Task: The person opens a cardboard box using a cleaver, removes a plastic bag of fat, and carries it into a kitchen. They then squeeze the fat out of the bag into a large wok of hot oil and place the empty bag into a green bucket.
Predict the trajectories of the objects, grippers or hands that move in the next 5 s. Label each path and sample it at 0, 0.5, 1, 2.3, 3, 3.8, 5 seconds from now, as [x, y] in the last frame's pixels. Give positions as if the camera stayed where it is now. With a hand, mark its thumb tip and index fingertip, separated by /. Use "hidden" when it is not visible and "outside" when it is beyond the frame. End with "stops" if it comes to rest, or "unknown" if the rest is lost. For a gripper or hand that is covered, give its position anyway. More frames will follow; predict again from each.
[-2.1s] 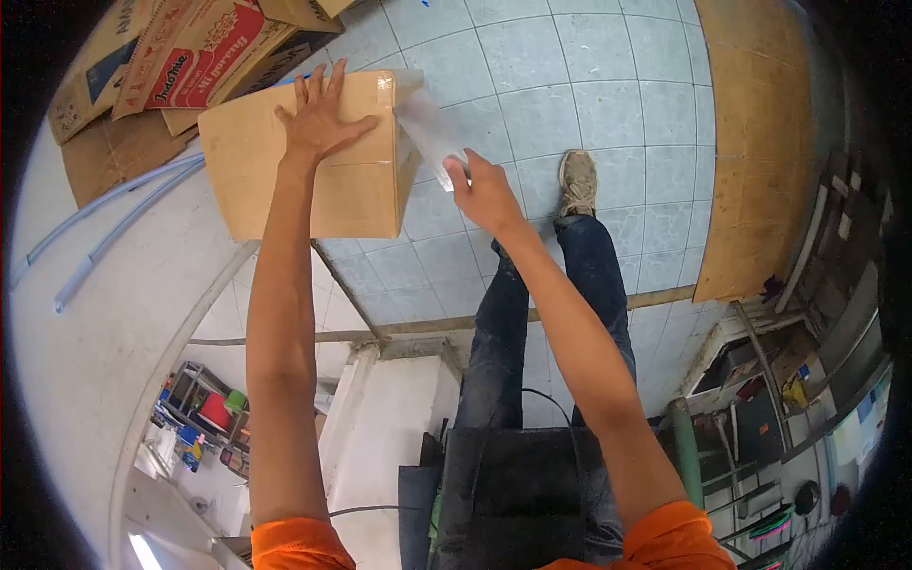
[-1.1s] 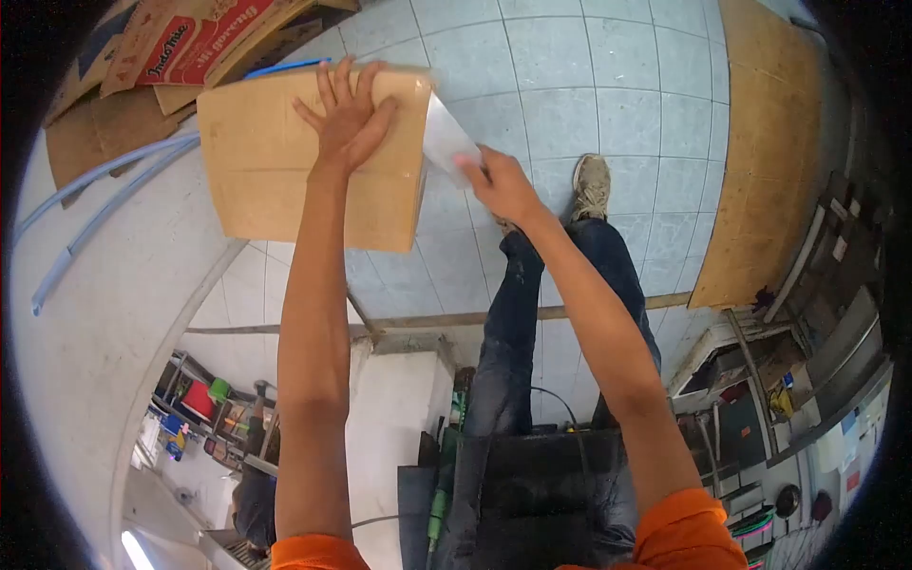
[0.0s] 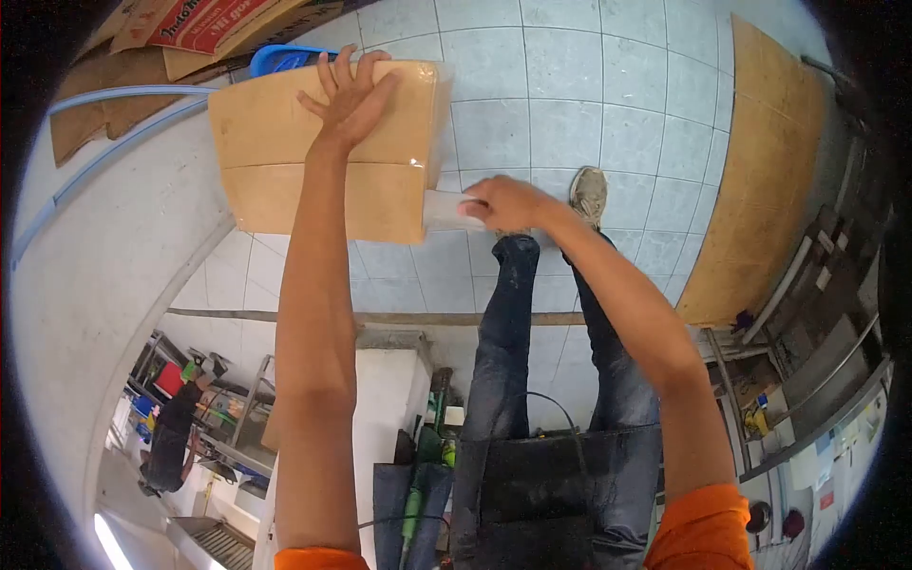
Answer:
plain brown cardboard box: [328, 154] [329, 147] [332, 148] [335, 167] [333, 174] [325, 182] [320, 200]
steel cleaver with black handle: [456, 211] [467, 188] [468, 154] [463, 163] [460, 184] [500, 263] [438, 32]
left hand: [398, 72]/[385, 53] [428, 128]/[394, 77] [437, 202]/[411, 152] [398, 261]/[389, 190] [397, 253]/[385, 195] [386, 252]/[369, 196] [331, 319]/[330, 307]
right hand: [463, 188]/[475, 189] [469, 179]/[477, 184] [476, 146]/[484, 150] [481, 161]/[498, 158] [484, 173]/[503, 173] [505, 238]/[520, 233] [447, 90]/[463, 66]

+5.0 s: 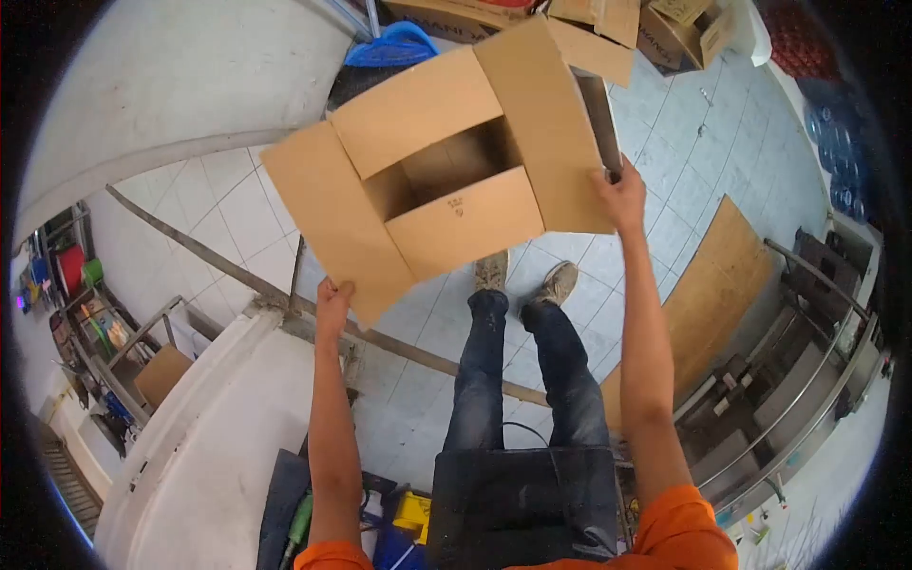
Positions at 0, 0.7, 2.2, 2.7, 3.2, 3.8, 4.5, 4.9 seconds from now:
plain brown cardboard box: [442, 171] [421, 171] [578, 273] [642, 358] [632, 371] [641, 379] [656, 345] [513, 270]
steel cleaver with black handle: [603, 135] [532, 166] [690, 339] hidden hidden [578, 232] [668, 300] [687, 409]
left hand: [351, 276]/[353, 265] [386, 163]/[384, 101] [610, 377]/[621, 342] [693, 527]/[702, 512] [712, 564]/[707, 558] unknown
right hand: [588, 168]/[597, 160] [529, 190]/[559, 161] [677, 362]/[664, 359] [613, 297]/[617, 281] [580, 291]/[579, 277] [586, 259]/[587, 250] [672, 329]/[668, 311] [692, 426]/[693, 417]

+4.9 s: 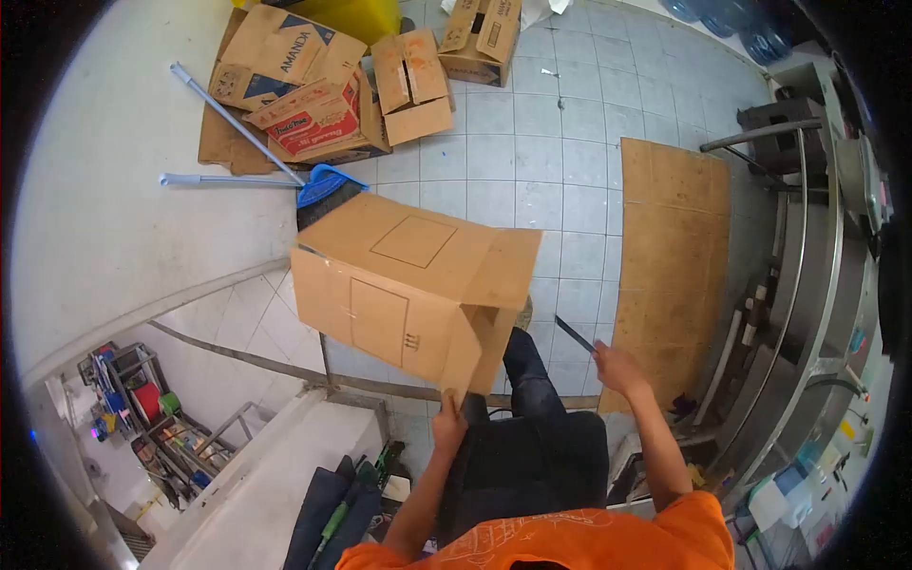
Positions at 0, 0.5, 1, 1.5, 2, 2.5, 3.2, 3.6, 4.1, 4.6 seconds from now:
plain brown cardboard box: [413, 292] [400, 322] [509, 215] stops
steel cleaver with black handle: [579, 338] [599, 380] [581, 422] [565, 429] [549, 436] [570, 411] [621, 313] [578, 267] [564, 167] [543, 80]
left hand: [457, 406]/[451, 385] [460, 407]/[459, 400] [423, 504]/[421, 497] [413, 496]/[410, 488] [403, 498]/[405, 491] [369, 471]/[367, 462] [331, 364]/[327, 351] [298, 307]/[300, 299] [261, 176]/[265, 172] [329, 115]/[332, 112]
right hand: [596, 352]/[596, 343] [603, 387]/[606, 386] [579, 428]/[583, 426] [564, 450]/[569, 449] [549, 438]/[554, 438] [567, 421]/[571, 421] [614, 316]/[614, 328] [574, 268]/[574, 274] [495, 255]/[493, 269] [522, 79]/[546, 86]

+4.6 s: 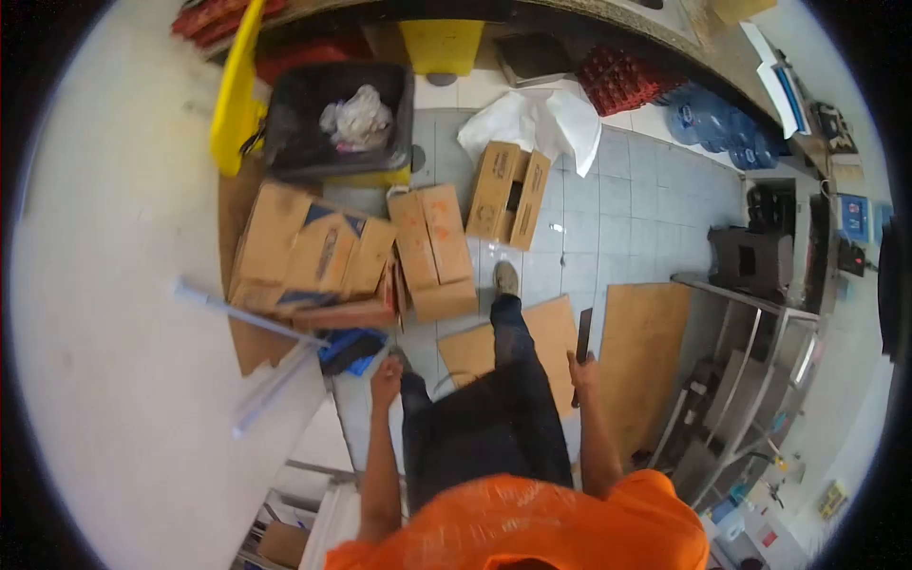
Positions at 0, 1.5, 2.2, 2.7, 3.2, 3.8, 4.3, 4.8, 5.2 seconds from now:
steel cleaver with black handle: [583, 346] [581, 207] [526, 199] [521, 259] [559, 253] [582, 266] [526, 237] [446, 294] [436, 300]
grease-stained Amanda cardboard box: [509, 195] [519, 193] [531, 194] [502, 216] [512, 208] stops
left hand: [399, 363]/[398, 356] [468, 211]/[464, 210] [499, 222]/[496, 222] [478, 239]/[473, 241] [480, 244]/[475, 239] [484, 242]/[481, 236] [520, 252]/[523, 256] [463, 305]/[470, 306] [445, 312]/[457, 308]
right hand: [568, 347]/[582, 347] [568, 214]/[581, 214] [529, 215]/[538, 201] [522, 272]/[533, 258] [558, 267]/[562, 258] [575, 275]/[576, 275] [531, 256]/[528, 252] [501, 212]/[509, 212] [505, 213]/[510, 212]

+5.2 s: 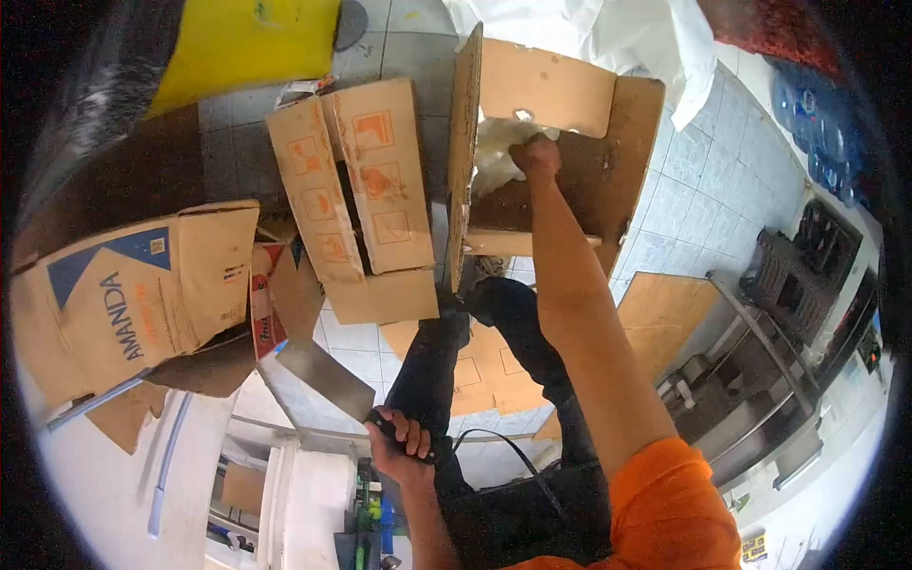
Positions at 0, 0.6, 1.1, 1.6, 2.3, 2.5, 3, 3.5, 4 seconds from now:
steel cleaver with black handle: [342, 390] [343, 422] [464, 334] [434, 263] [392, 296] [340, 387] [322, 514] [329, 527] [330, 522]
grease-stained Amanda cardboard box: [549, 164] [574, 183] [582, 209] [549, 199] [556, 185] [539, 210] stops
plastic bag of pale fat: [502, 152] [555, 190] [564, 200] [545, 213] [707, 409] outside hidden hidden hidden
left hand: [360, 422]/[385, 414] [366, 447]/[387, 448] [536, 339]/[494, 333] [458, 299]/[446, 301] [452, 310]/[434, 311] [413, 375]/[399, 371] [359, 463]/[353, 464] [364, 471]/[362, 472] [365, 471]/[366, 474]
right hand: [514, 146]/[526, 144] [564, 209]/[567, 201] [546, 229]/[537, 234] [549, 226]/[546, 232] [774, 469]/[761, 464] unknown

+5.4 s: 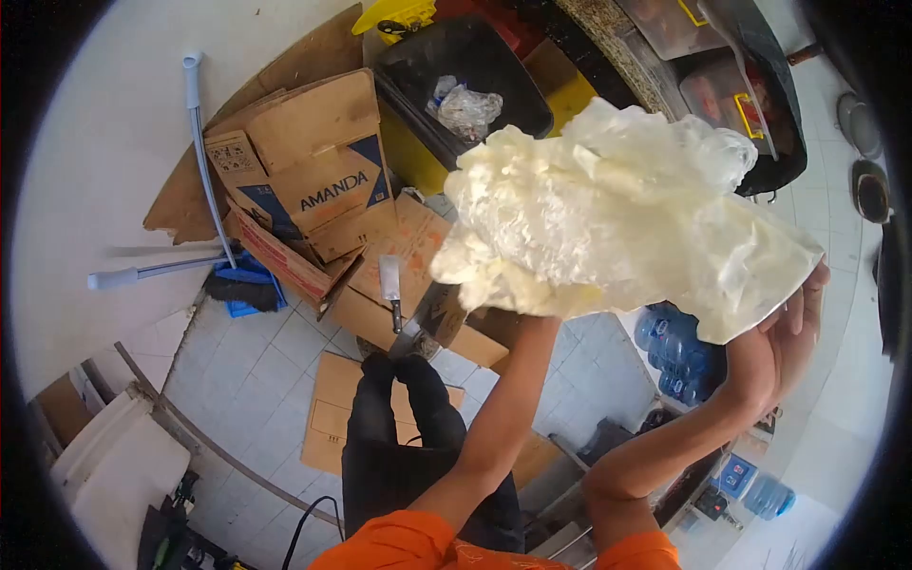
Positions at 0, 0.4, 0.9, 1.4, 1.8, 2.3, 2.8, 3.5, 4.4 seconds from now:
plastic bag of pale fat: [606, 221] [510, 253] [451, 284] [398, 322] [343, 390] [442, 405] hidden hidden hidden
left hand: [542, 233]/[557, 215] [470, 269]/[485, 248] [404, 295]/[419, 271] [341, 324]/[360, 295] [288, 385]/[307, 352] [305, 394]/[363, 326] unknown
right hand: [813, 252]/[811, 262] [720, 264]/[718, 267] [639, 300]/[635, 311] [616, 361]/[609, 382] [539, 445]/[536, 457] [687, 344]/[677, 372] unknown

